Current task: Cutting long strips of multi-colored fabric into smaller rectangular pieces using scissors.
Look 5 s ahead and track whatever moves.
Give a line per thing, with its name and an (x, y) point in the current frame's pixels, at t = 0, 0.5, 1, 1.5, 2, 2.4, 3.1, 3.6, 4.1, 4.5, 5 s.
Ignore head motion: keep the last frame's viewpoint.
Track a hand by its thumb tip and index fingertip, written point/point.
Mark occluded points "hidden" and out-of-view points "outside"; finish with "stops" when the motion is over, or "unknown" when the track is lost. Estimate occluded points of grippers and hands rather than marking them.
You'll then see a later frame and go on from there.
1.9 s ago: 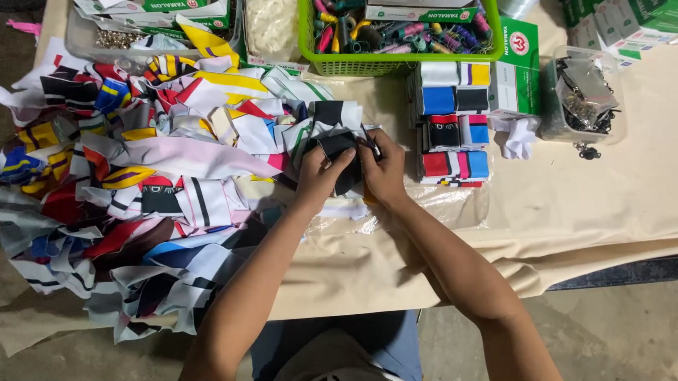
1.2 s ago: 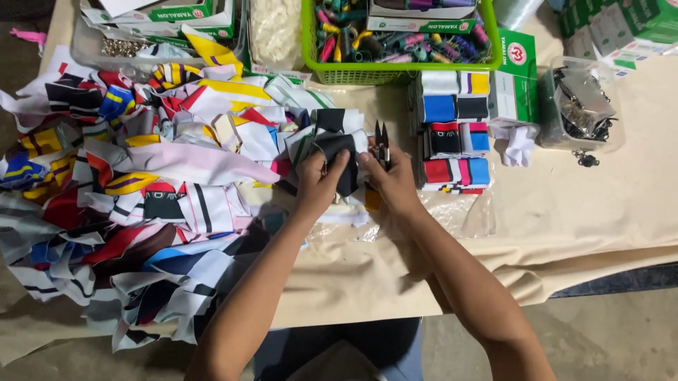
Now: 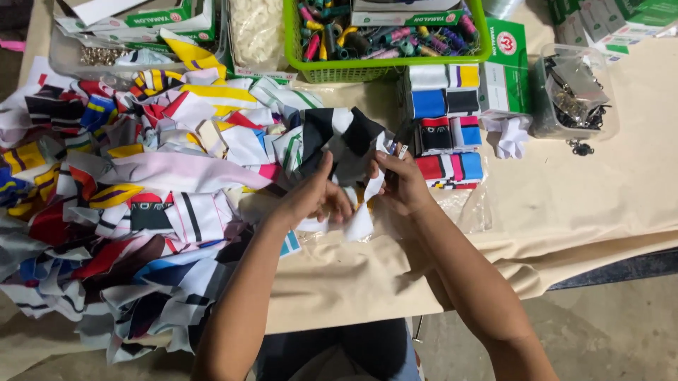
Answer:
black and white fabric strip: (355, 153) (346, 174) (343, 158) (350, 147) (343, 164) (342, 187) (314, 133) (323, 140) (321, 143) (321, 140) (313, 138)
thread snip scissors: (394, 155) (383, 165) (384, 153) (394, 153) (387, 155) (377, 160) (386, 115) (364, 151) (363, 155) (360, 154) (352, 158)
left hand: (325, 151)/(353, 213) (328, 153)/(325, 189) (334, 149)/(333, 154) (337, 150)/(325, 152) (326, 149)/(330, 175) (346, 147)/(347, 165) (309, 105)/(307, 108) (305, 131)/(294, 125) (320, 127)/(313, 122) (327, 134)/(319, 126) (328, 146)/(321, 134)
right hand: (377, 155)/(377, 165) (364, 183)/(371, 196) (356, 165)/(373, 184) (368, 154)/(376, 187) (359, 157)/(361, 173) (350, 166)/(359, 186) (381, 120)/(362, 126) (372, 150)/(356, 161) (370, 156)/(354, 155) (369, 161)/(357, 165) (363, 163)/(352, 170)

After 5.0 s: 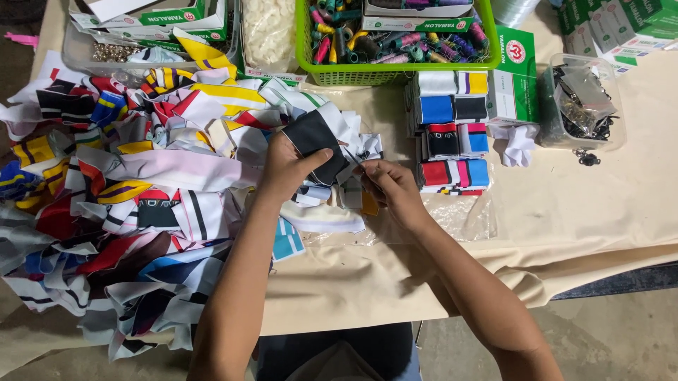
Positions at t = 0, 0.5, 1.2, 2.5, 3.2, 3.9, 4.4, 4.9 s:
black and white fabric strip: (319, 143) (337, 153) (334, 144) (337, 147) (340, 148) stops
thread snip scissors: (357, 164) (366, 167) stops
left hand: (333, 151)/(327, 140) (352, 164)/(350, 152) (347, 145)/(344, 147) (355, 151)/(350, 153) (357, 155)/(351, 158) stops
right hand: (368, 169)/(357, 175) (373, 167)/(359, 172) (373, 165)/(360, 169) (375, 163)/(367, 175) (373, 162)/(369, 181) stops

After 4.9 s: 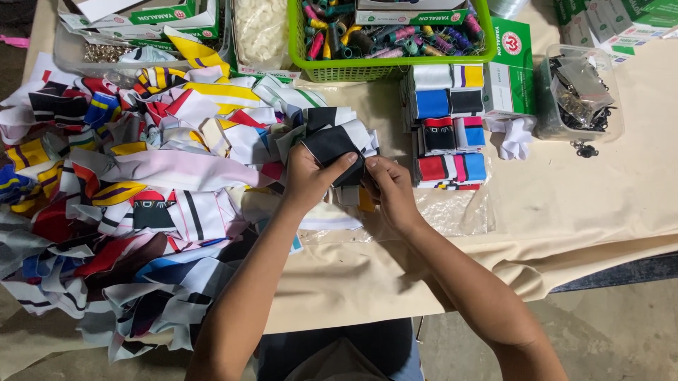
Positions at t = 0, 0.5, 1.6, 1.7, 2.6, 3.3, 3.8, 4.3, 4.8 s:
black and white fabric strip: (338, 148) (338, 148) (339, 148) (339, 148) (342, 151) (339, 151) (321, 145) (342, 162) (342, 174)
thread snip scissors: (367, 165) (367, 165) (367, 165) (367, 165) (369, 166) (367, 166) (402, 153) (379, 160) (391, 188)
left hand: (357, 151)/(349, 156) (359, 153)/(351, 153) (355, 151)/(350, 153) (356, 150)/(352, 151) (357, 156)/(354, 155) (356, 157)/(350, 152) (342, 145)/(337, 138) (352, 149)/(354, 152) (311, 111)/(296, 128)
right hand: (368, 160)/(365, 181) (369, 161)/(362, 179) (370, 161)/(368, 179) (369, 161)/(368, 180) (371, 160)/(367, 179) (367, 160)/(366, 181) (381, 148)/(385, 140) (353, 164)/(364, 178) (376, 211)/(380, 208)

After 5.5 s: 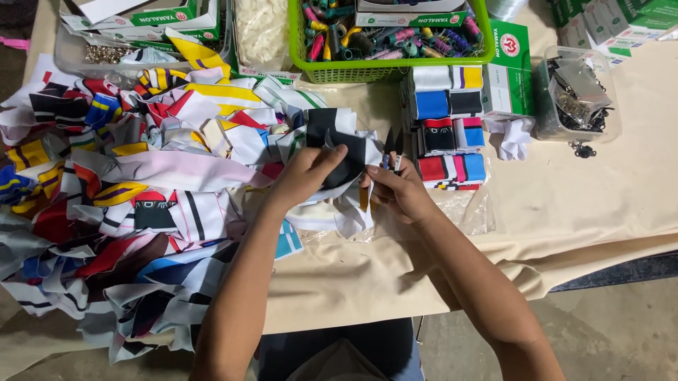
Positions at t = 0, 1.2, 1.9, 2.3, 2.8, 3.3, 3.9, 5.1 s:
black and white fabric strip: (347, 164) (348, 176) (305, 135) (344, 157) (323, 150) (345, 156) (349, 168) (342, 163)
thread snip scissors: (393, 151) (390, 154) (397, 148) (389, 148) (389, 155) (404, 145) (406, 141) (381, 151)
left hand: (342, 146)/(327, 181) (353, 148)/(345, 177) (307, 125)/(308, 132) (362, 177)/(353, 149) (324, 131)/(306, 140) (313, 126)/(343, 130) (347, 141)/(345, 144) (359, 165)/(349, 154)
right hand: (369, 171)/(377, 173) (366, 176)/(370, 178) (383, 148)/(374, 149) (366, 165)/(366, 158) (377, 184)/(357, 167) (388, 170)/(374, 142) (384, 161)/(375, 136) (363, 169)/(364, 171)

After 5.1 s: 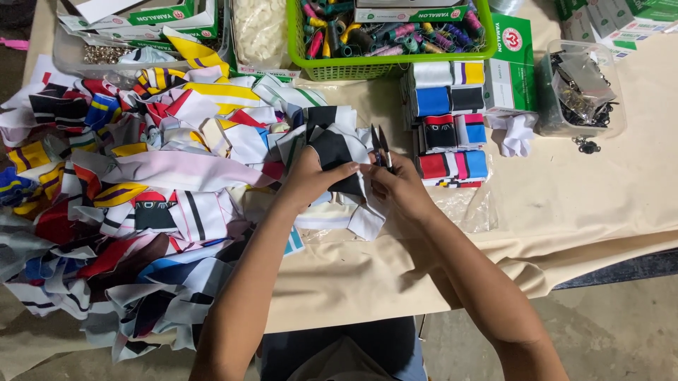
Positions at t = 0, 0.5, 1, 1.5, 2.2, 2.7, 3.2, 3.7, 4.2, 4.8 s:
black and white fabric strip: (342, 162) (354, 170) (355, 166) (348, 166) (324, 138) (345, 141) (337, 149) (337, 151) stops
thread snip scissors: (381, 150) (392, 146) (394, 146) (391, 146) (364, 161) stops
left hand: (359, 164)/(349, 153) (371, 159)/(371, 155) (361, 156)/(363, 155) (354, 153)/(354, 153) (342, 145)/(331, 134) (364, 163)/(341, 122) (346, 133)/(342, 135) (347, 133)/(342, 135) (350, 137)/(345, 133) (355, 146)/(345, 142)
right hand: (363, 168)/(364, 170) (375, 155)/(376, 156) (369, 160)/(373, 164) (371, 156)/(372, 159) (373, 154)/(357, 182) stops

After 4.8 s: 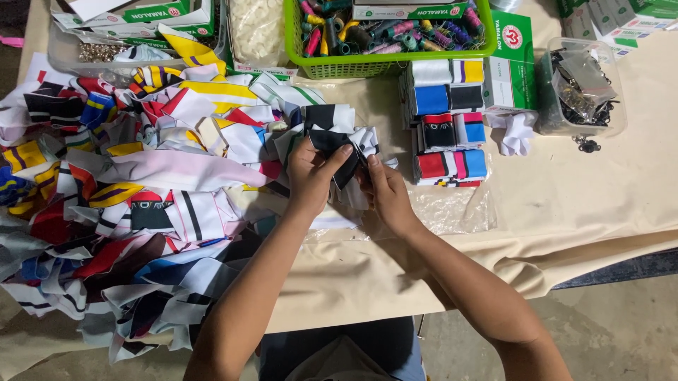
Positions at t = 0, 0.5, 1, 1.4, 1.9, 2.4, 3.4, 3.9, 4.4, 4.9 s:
black and white fabric strip: (338, 155) (339, 156) (341, 156) (340, 157) (340, 156) (340, 156) (337, 154) (323, 148) (353, 155) (339, 150)
thread snip scissors: (363, 163) (363, 163) (364, 161) (364, 162) (363, 161) (363, 161) (364, 159) (361, 163) (393, 155) (390, 162)
left hand: (352, 146)/(342, 142) (356, 146)/(345, 141) (360, 146)/(350, 142) (359, 147)/(348, 143) (356, 145)/(346, 141) (357, 144)/(347, 142) (355, 144)/(345, 140) (334, 126)/(326, 118) (350, 147)/(353, 139) (332, 133)/(337, 142)
right hand: (374, 155)/(357, 185) (373, 155)/(361, 184) (376, 156)/(361, 186) (376, 154)/(365, 183) (373, 154)/(361, 185) (373, 154)/(362, 184) (377, 154)/(363, 184) (373, 156)/(357, 190) (368, 159)/(375, 169) (364, 172)/(377, 184)

